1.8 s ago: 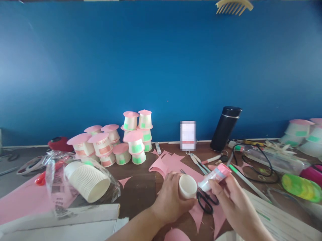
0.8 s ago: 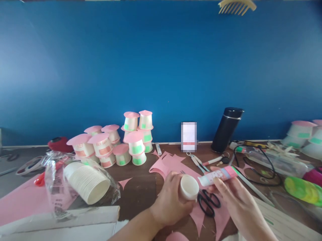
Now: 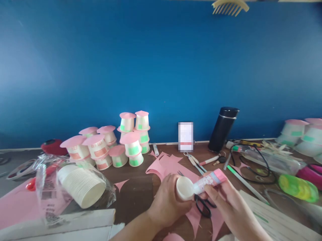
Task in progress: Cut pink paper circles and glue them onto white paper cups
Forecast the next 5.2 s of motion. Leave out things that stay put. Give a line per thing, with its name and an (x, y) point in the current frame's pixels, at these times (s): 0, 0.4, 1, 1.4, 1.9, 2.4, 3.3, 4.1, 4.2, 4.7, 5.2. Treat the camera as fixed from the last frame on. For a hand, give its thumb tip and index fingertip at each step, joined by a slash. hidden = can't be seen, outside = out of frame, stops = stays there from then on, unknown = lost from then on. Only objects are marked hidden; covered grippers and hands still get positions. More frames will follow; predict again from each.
pink and white glue stick: (209, 181) (212, 178) (211, 180) (213, 183) (212, 193) (213, 200) (215, 192) (215, 179) (214, 179) (211, 181) (215, 179)
left hand: (190, 202)/(184, 186) (189, 199)/(184, 185) (191, 205)/(186, 183) (190, 202)/(185, 182) (189, 198)/(185, 183) (190, 200)/(185, 182) (189, 199)/(185, 184) (189, 200)/(185, 182) (190, 202)/(186, 182) (190, 205)/(185, 178) (188, 198)/(184, 178)
right hand: (206, 182)/(204, 181) (209, 181)/(207, 179) (206, 184)/(205, 174) (206, 185)/(206, 169) (205, 196)/(199, 181) (210, 202)/(198, 190) (208, 193)/(204, 186) (210, 182)/(209, 171) (209, 183)/(208, 172) (206, 182)/(205, 176) (210, 182)/(209, 171)

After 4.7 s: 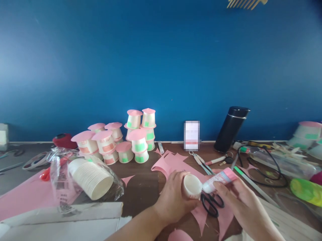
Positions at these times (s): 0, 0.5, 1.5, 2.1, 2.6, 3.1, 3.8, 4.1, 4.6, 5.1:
left hand: (197, 204)/(191, 177) (195, 196)/(191, 177) (194, 201)/(193, 178) (197, 205)/(193, 178) (197, 203)/(192, 180) (197, 203)/(194, 180) (196, 201)/(196, 179) stops
right hand: (214, 181)/(212, 175) (219, 182)/(217, 170) (213, 175)/(217, 185) (214, 177)/(218, 184) (213, 177)/(216, 182) (212, 176)/(216, 180) (213, 189)/(213, 176) (209, 190)/(208, 177) (210, 191)/(209, 178) (208, 186)/(207, 177)

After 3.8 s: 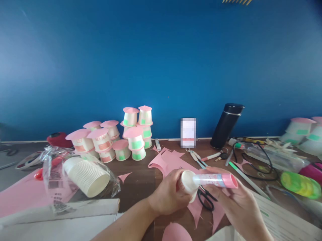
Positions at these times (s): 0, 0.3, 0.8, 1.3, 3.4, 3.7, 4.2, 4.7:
pink and white glue stick: (215, 180) (212, 180) (214, 181) (210, 179) (215, 179) (226, 173) (215, 175) (214, 174)
right hand: (207, 184)/(207, 171) (204, 184)/(203, 172) (205, 185)/(204, 173) (203, 180)/(202, 172) (206, 181)/(206, 169) (218, 174)/(218, 162) (209, 173)/(208, 164) (209, 173)/(208, 168)

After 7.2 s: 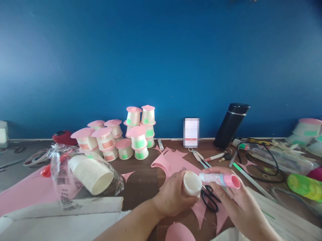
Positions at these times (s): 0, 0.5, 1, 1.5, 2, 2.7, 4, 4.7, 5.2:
pink and white glue stick: (220, 179) (221, 180) (217, 181) (227, 177) (217, 182) (214, 170) (208, 165) (215, 168) (203, 185)
left hand: (196, 200)/(194, 178) (197, 199)/(195, 179) (197, 200)/(194, 178) (194, 195)/(192, 171) (195, 193)/(193, 174) (195, 198)/(193, 174) (195, 198)/(193, 173) (196, 197)/(193, 173) (194, 197)/(194, 177)
right hand: (212, 181)/(209, 172) (214, 183)/(210, 175) (212, 183)/(207, 178) (221, 178)/(219, 171) (210, 186)/(207, 174) (208, 170)/(207, 164) (202, 165)/(202, 164) (209, 169)/(208, 161) (200, 187)/(191, 174)

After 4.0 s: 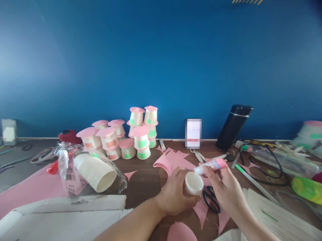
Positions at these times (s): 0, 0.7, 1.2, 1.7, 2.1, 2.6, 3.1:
pink and white glue stick: (210, 166) (217, 169) (205, 185) (217, 179) (218, 183) (218, 182) (216, 188)
right hand: (205, 165)/(204, 164) (211, 169)/(210, 162) (202, 187)/(193, 174) (208, 182)/(207, 169) (211, 185)/(206, 172) (212, 184)/(207, 173) (212, 187)/(205, 175)

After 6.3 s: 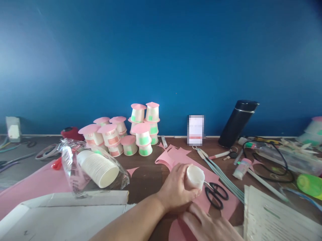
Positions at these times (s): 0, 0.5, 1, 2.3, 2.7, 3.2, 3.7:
white paper cup: (194, 179) (195, 179) (194, 178) (189, 188) stops
pink paper circle: (180, 231) (201, 215) (218, 202) (197, 178) stops
left hand: (199, 191)/(195, 167) (199, 191)/(195, 167) (199, 190)/(195, 166) (198, 191)/(193, 168) (200, 190)/(192, 167) (199, 190)/(192, 166) (201, 192)/(185, 155)

